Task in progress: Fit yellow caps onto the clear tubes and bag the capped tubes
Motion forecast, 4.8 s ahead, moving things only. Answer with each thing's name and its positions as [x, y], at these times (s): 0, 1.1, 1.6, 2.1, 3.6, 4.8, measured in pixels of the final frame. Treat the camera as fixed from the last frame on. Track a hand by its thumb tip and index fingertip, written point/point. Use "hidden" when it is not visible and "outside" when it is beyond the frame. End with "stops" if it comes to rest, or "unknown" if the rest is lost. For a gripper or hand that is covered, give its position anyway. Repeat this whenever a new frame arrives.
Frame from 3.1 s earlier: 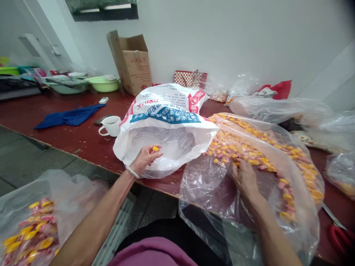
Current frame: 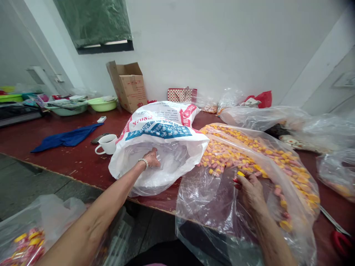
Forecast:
yellow cap with pink insert: [240, 175] [195, 182] [178, 178] [167, 190] [181, 186] [155, 195]
clear plastic tube: hidden [148, 161] [158, 183] [162, 191] [172, 191] [155, 201]
left hand: [160, 160]/[157, 152] [157, 168]/[152, 160] [172, 198]/[164, 184] [170, 202]/[164, 191] [180, 203]/[171, 172] [158, 184]/[163, 196]
right hand: [237, 174]/[238, 170] [192, 181]/[195, 176] [174, 179]/[177, 170] [167, 199]/[167, 191] [174, 180]/[172, 172] [183, 192]/[188, 187]

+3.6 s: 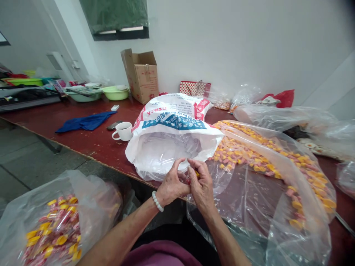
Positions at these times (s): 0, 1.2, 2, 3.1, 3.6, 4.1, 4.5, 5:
yellow cap with pink insert: [196, 174] [172, 179] [174, 179] [167, 178] [177, 184] [190, 192] [185, 187] [178, 186]
clear plastic tube: [187, 178] [172, 185] [178, 186] [167, 185] hidden hidden hidden hidden
clear plastic tube: hidden [196, 173] [186, 177] [174, 186] hidden hidden hidden [192, 196]
left hand: [194, 189]/[184, 161] [175, 170]/[180, 181] [178, 173]/[186, 176] [176, 180]/[175, 175] unknown
right hand: [191, 168]/[188, 160] [200, 179]/[205, 175] [189, 188]/[191, 185] unknown

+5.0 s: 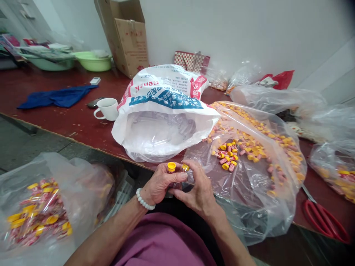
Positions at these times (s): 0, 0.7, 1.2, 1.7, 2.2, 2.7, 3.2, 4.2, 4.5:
yellow cap with pink insert: [171, 167] [150, 177] outside hidden hidden hidden hidden hidden hidden
clear plastic tube: [186, 176] [159, 194] hidden hidden hidden hidden hidden hidden hidden
yellow cap with pink insert: [185, 168] [164, 176] [13, 190] hidden hidden hidden hidden hidden hidden
yellow cap with pink insert: hidden hidden hidden hidden [224, 166] [199, 156] [178, 169] [160, 152] [157, 154]
clear plastic tube: hidden hidden hidden hidden hidden [159, 147] [171, 179] [160, 159] [158, 160]
left hand: [188, 176]/[187, 173] [168, 182]/[166, 172] [34, 186]/[25, 184] [44, 164]/[41, 156] [162, 142]/[167, 139] [167, 150]/[168, 141] [177, 173]/[176, 162] [162, 143]/[174, 149] [162, 147]/[173, 152]
right hand: [174, 187]/[182, 163] [155, 195]/[158, 171] unknown

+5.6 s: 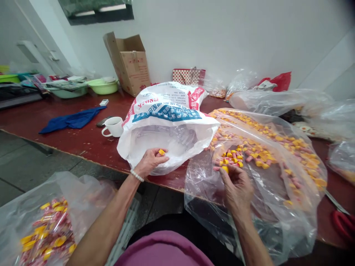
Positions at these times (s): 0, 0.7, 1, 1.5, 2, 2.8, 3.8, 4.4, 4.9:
yellow cap with pink insert: [161, 153] [180, 180] [178, 179] [177, 172] [164, 140] [175, 180] [156, 185] hidden hidden
yellow cap with pink insert: [222, 169] [189, 180] [186, 179] [184, 172] [184, 175] [184, 181] [163, 181] hidden hidden
clear plastic tube: hidden [185, 196] [182, 195] [183, 187] hidden hidden hidden hidden hidden
yellow cap with pink insert: hidden hidden hidden hidden hidden [196, 180] [172, 183] hidden hidden
clear plastic tube: hidden hidden hidden hidden hidden [190, 184] [169, 200] hidden hidden
left hand: [169, 157]/[168, 152] [191, 188]/[191, 187] [191, 184]/[192, 191] [187, 176]/[187, 176] [169, 145]/[165, 142] [190, 190]/[190, 181] [173, 190]/[173, 181] unknown
right hand: [220, 168]/[225, 164] [178, 200]/[186, 179] [174, 202]/[184, 175] [185, 193]/[193, 165] [222, 161]/[217, 161] [202, 172]/[197, 171] [162, 208]/[167, 180] unknown

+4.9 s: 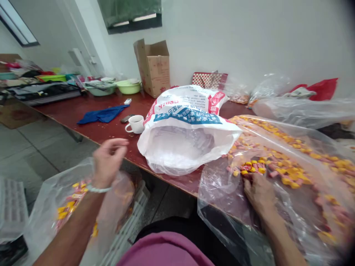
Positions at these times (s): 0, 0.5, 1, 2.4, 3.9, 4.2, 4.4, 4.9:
clear tube with yellow cap: hidden hidden hidden [198, 179] [197, 144] [187, 151] [190, 161] [200, 179]
yellow cap with pink insert: hidden hidden hidden hidden [240, 177] [253, 175] [252, 173] [217, 181]
left hand: [125, 148]/[126, 141] [193, 142]/[197, 143] [171, 155]/[175, 154] [200, 168]/[203, 188] [201, 150]/[200, 147] [196, 157]/[197, 148] [201, 168]/[202, 161] [217, 191]/[217, 190]
right hand: [245, 177]/[246, 176] [243, 178]/[243, 173] [249, 177]/[248, 172] [231, 184]/[232, 173] [235, 173]/[237, 170] [253, 174]/[253, 173] [253, 174]/[255, 171] [210, 196]/[220, 177]

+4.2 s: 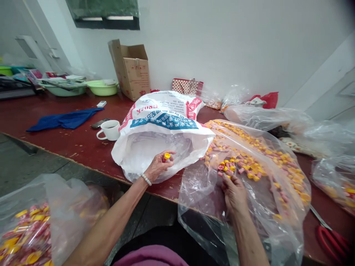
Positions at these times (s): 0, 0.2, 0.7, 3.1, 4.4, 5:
clear tube with yellow cap: [166, 157] [169, 168] [178, 186] hidden hidden hidden
yellow cap with pink insert: [225, 174] [223, 174] [193, 186] hidden hidden hidden
yellow cap with pink insert: hidden hidden hidden hidden [192, 186] [182, 185]
clear plastic tube: hidden hidden hidden hidden [185, 194] [177, 191]
left hand: [175, 162]/[176, 153] [179, 174]/[180, 166] [193, 196]/[193, 194] [68, 178]/[67, 171] [182, 206]/[190, 199] [182, 173]/[183, 187]
right hand: [225, 174]/[225, 173] [224, 175]/[226, 171] [187, 202]/[196, 181] [218, 172]/[216, 168] [191, 189]/[191, 186] [196, 195]/[197, 180]

